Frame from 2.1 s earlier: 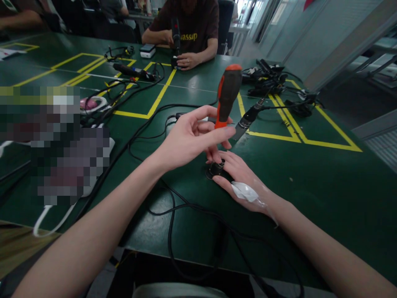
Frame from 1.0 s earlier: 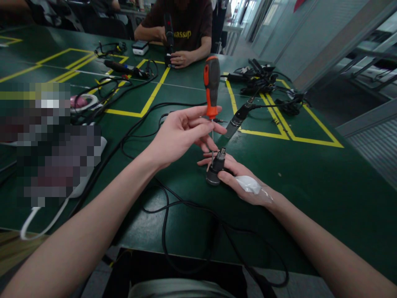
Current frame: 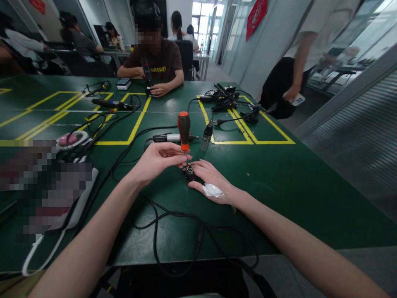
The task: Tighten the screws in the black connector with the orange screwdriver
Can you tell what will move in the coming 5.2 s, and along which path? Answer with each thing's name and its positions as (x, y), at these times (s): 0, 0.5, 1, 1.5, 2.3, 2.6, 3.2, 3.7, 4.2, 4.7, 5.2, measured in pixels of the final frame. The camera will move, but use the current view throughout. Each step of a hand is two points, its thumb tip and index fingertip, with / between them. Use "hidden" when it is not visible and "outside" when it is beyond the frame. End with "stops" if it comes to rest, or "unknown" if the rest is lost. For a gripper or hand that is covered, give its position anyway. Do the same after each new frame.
orange and black screwdriver: (185, 142) (187, 150) (182, 147) (182, 149) (183, 147) (179, 147) (180, 146) (179, 146) (184, 145) stops
left hand: (191, 161)/(188, 156) (193, 168)/(188, 161) (194, 169)/(183, 158) (192, 169)/(184, 158) (190, 168)/(187, 164) (190, 167)/(183, 161) (189, 167)/(184, 159) (190, 166)/(184, 160) (192, 166)/(185, 159) stops

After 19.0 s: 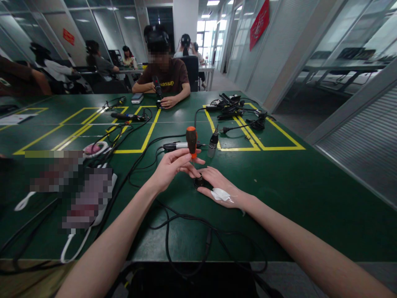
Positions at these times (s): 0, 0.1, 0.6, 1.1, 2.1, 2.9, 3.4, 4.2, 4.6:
left hand: (194, 156)/(200, 154) (194, 155)/(199, 156) (195, 156)/(196, 156) (196, 158)/(193, 153) (187, 149)/(188, 153) (184, 147)/(192, 156) (182, 146)/(192, 155) (181, 146)/(197, 152) (179, 146)/(200, 155)

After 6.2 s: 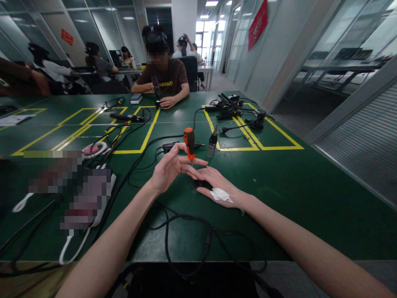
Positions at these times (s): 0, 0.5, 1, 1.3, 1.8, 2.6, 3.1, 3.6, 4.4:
left hand: (179, 147)/(191, 153) (178, 147)/(193, 149) (187, 152)/(191, 153) (193, 152)/(199, 154) (194, 153)/(197, 154) (191, 152)/(201, 151) (193, 152)/(200, 151) (186, 148)/(197, 155) (189, 151)/(201, 150)

